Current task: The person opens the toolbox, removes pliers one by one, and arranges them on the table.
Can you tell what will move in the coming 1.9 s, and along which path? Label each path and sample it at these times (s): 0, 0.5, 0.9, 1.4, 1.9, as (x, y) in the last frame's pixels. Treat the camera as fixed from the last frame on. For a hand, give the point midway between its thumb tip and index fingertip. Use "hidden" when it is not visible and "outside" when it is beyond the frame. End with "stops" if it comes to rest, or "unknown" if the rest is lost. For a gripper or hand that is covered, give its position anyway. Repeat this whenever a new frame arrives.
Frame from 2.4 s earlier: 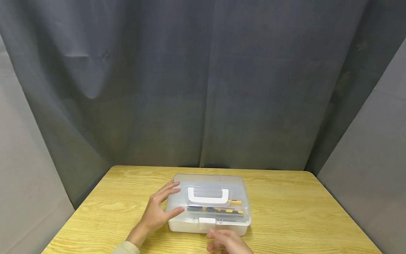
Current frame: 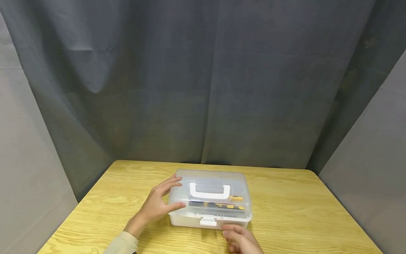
left hand: (190, 192) (180, 195) (182, 202) (181, 204) (179, 195)
right hand: (228, 227) (254, 217) (250, 212) (250, 210) (252, 198)

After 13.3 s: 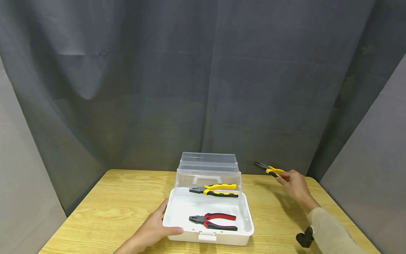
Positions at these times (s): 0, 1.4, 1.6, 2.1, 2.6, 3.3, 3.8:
yellow and black pliers: (273, 171) (281, 189) (281, 189) (282, 189) (286, 189) stops
right hand: (281, 176) (289, 192) (288, 191) (286, 187) (277, 183) (257, 177) (243, 180)

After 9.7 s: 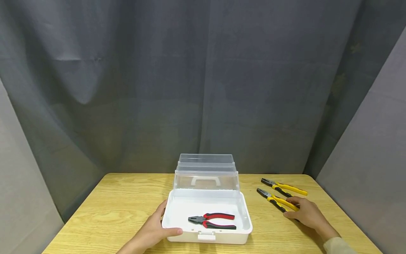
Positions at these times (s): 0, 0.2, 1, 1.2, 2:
right hand: (287, 203) (288, 204) (279, 196) (276, 194) (253, 192)

